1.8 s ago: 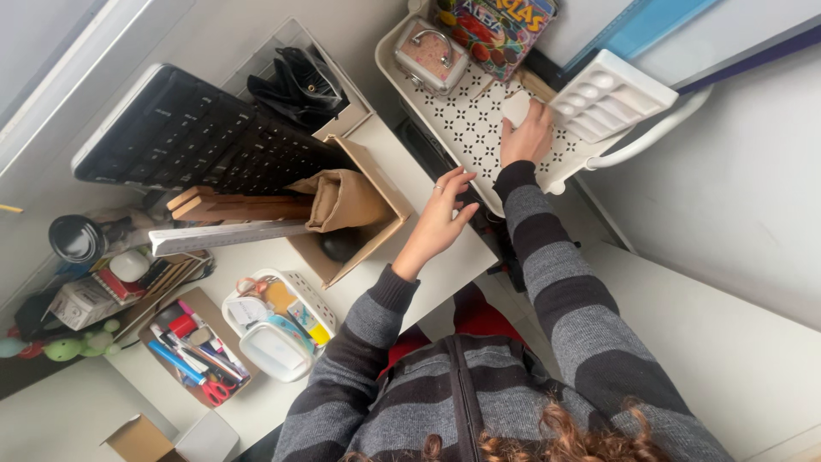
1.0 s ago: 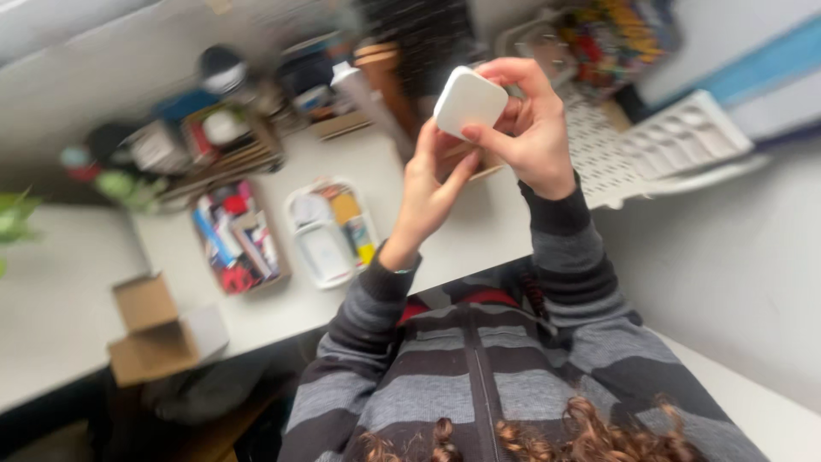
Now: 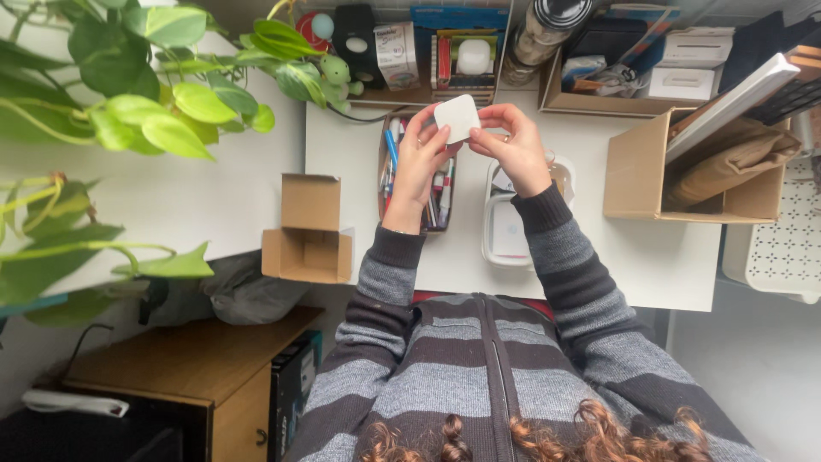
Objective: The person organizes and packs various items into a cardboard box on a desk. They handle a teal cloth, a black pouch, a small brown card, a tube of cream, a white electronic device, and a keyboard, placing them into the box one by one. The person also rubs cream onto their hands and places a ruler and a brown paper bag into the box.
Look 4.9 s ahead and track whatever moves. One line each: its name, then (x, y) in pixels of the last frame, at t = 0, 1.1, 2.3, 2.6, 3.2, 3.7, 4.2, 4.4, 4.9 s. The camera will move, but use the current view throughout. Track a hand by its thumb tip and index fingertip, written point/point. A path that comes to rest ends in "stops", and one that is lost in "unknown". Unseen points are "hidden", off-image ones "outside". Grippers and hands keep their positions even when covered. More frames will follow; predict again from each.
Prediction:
flat white square case: (457, 118) (402, 90) (490, 104) (509, 106) (639, 180) (696, 184) outside outside outside
rounded white earbud case: (473, 56) (471, 57) (493, 98) (513, 99) (642, 172) (702, 176) outside outside outside
cardboard box holding keyboard and paper bag: (699, 167) (699, 167) (699, 167) (699, 167) (699, 167) (722, 176) outside outside outside
left hand: (444, 128)/(438, 106) (397, 98)/(384, 81) (482, 111)/(476, 87) (506, 112)/(496, 88) (643, 176)/(637, 156) (701, 179)/(691, 160) outside outside outside
right hand: (475, 132)/(480, 114) (461, 72)/(487, 43) (511, 107)/(511, 91) (527, 110)/(532, 90) (809, 178)/outside (771, 166)/(781, 154) outside outside outside

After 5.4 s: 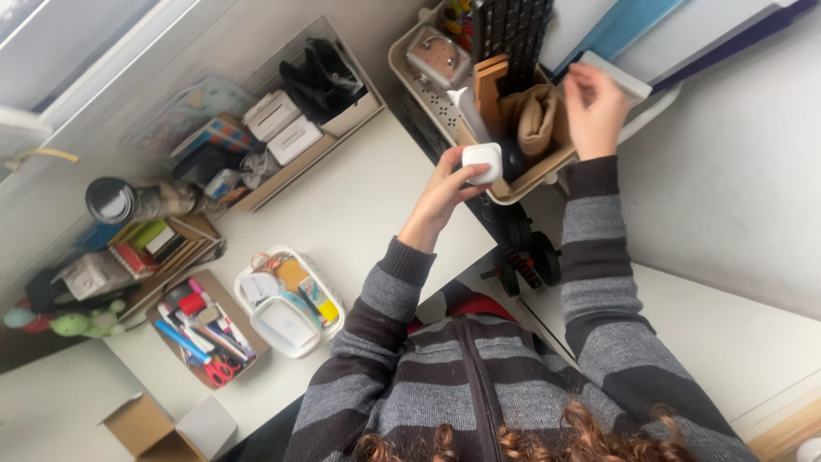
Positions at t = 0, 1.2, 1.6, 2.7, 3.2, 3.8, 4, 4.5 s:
flat white square case: (485, 167) (238, 223) (237, 208) (271, 208) (252, 212) stops
rounded white earbud case: (481, 162) (231, 222) (230, 206) (265, 206) (246, 209) stops
white and blue microphone box: (271, 114) (271, 114) (277, 116) (262, 146) (269, 98) (288, 119) (288, 121) (296, 124)
left hand: (481, 165)/(474, 148) (222, 228)/(226, 210) (220, 212)/(226, 195) (254, 208)/(261, 194) (232, 214)/(244, 196) stops
right hand: (567, 82)/(573, 68) (321, 139)/(261, 76) (322, 139)/(279, 88) (292, 125)/(242, 109) (297, 103)/(275, 64) (306, 112)/(284, 85) (300, 108)/(289, 91) (291, 95)/(298, 96)

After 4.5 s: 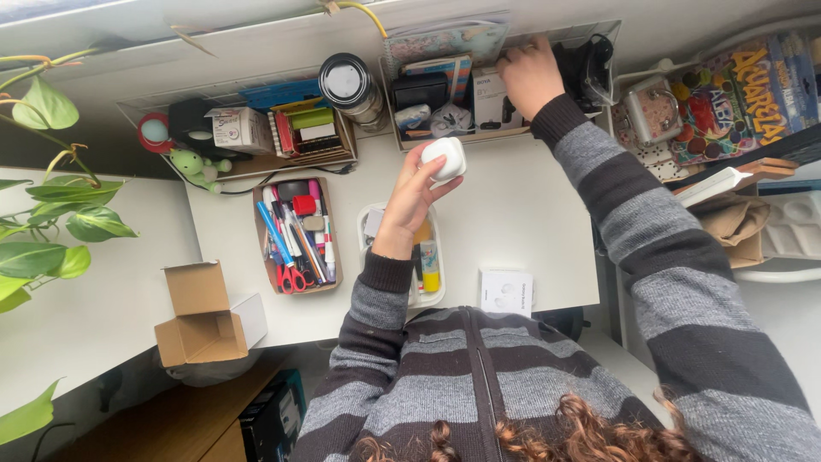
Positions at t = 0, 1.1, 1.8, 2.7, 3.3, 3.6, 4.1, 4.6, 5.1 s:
flat white square case: (448, 163) (445, 158) (447, 159) (450, 153) (444, 160) (446, 173) (487, 298) (483, 299) (471, 195)
rounded white earbud case: (443, 158) (439, 151) (441, 152) (444, 148) (439, 153) (440, 169) (484, 293) (481, 294) (467, 190)
white earbuds retail box: (505, 291) (505, 291) (505, 291) (505, 291) (505, 291) (505, 291) (512, 295) (506, 286) (534, 136)
white and blue microphone box: (495, 98) (498, 101) (527, 86) (527, 94) (498, 89) (503, 76) stops
left hand: (438, 158)/(438, 142) (436, 149)/(435, 140) (438, 151)/(438, 139) (441, 147)/(441, 137) (436, 154)/(436, 140) (441, 172)/(437, 153) (489, 296)/(484, 274) (483, 295)/(482, 278) (466, 196)/(463, 169)
right hand: (509, 68)/(511, 72) (515, 84)/(507, 60) (525, 44)/(530, 34) (522, 68)/(523, 43) (524, 76)/(513, 57) (518, 138)/(522, 114) (523, 285)/(540, 266) (515, 296)/(530, 275) (546, 157)/(555, 117)

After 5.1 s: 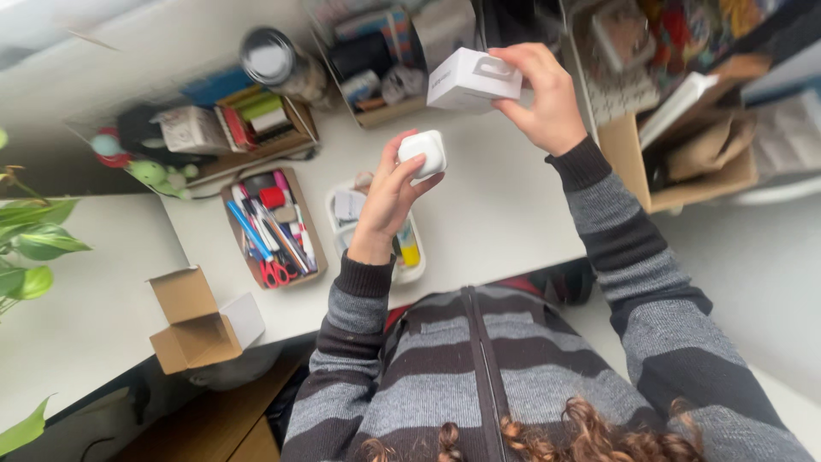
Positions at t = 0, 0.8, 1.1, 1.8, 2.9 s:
flat white square case: (426, 157) (423, 93) (423, 87) (463, 67) (421, 67)
rounded white earbud case: (421, 153) (418, 88) (417, 82) (464, 55) (488, 44)
white earbuds retail box: (472, 81) (448, 56) (453, 62) hidden (458, 66)
left hand: (418, 159)/(415, 131) (417, 90)/(406, 66) (413, 84)/(406, 70) (473, 68)/(440, 41) (435, 86)/(402, 48)
right hand: (496, 103)/(494, 57) (476, 70)/(452, 40) (482, 69)/(460, 48) (474, 74)/(470, 25) (481, 67)/(492, 18)

